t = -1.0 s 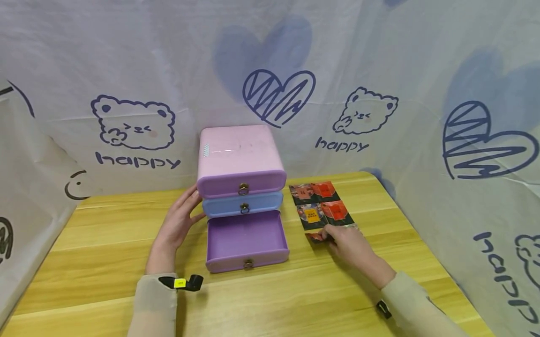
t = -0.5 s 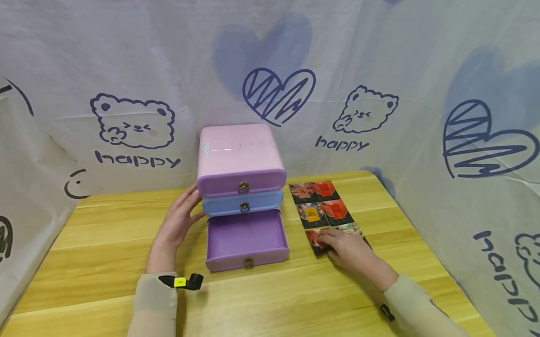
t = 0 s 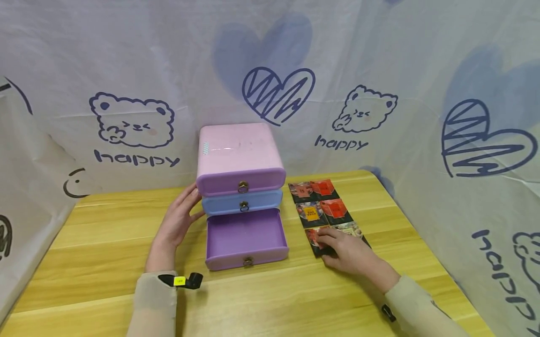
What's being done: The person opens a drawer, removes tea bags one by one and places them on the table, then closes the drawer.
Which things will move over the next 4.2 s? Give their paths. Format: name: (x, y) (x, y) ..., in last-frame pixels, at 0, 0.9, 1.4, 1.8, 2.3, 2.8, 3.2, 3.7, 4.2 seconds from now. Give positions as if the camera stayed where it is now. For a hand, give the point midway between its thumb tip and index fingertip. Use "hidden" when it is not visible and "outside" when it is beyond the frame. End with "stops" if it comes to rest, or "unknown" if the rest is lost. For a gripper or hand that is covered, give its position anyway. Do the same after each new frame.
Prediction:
right hand: (314, 243) (312, 244) (315, 234) (312, 221) (284, 229) (257, 248) (241, 264) (240, 270) (243, 269)

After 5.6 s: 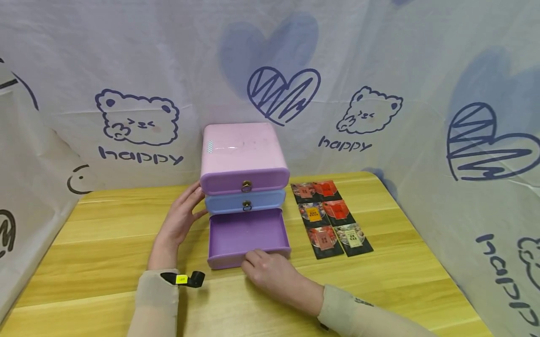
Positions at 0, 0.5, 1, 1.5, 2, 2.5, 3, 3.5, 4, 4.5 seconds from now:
purple plastic drawer: (248, 243) (249, 243) (249, 239) (247, 236) (247, 233) (247, 229) (246, 226) (246, 222) stops
right hand: (248, 259) (249, 256) (246, 253) (246, 246) (247, 240) (246, 233) (245, 229) (245, 223) stops

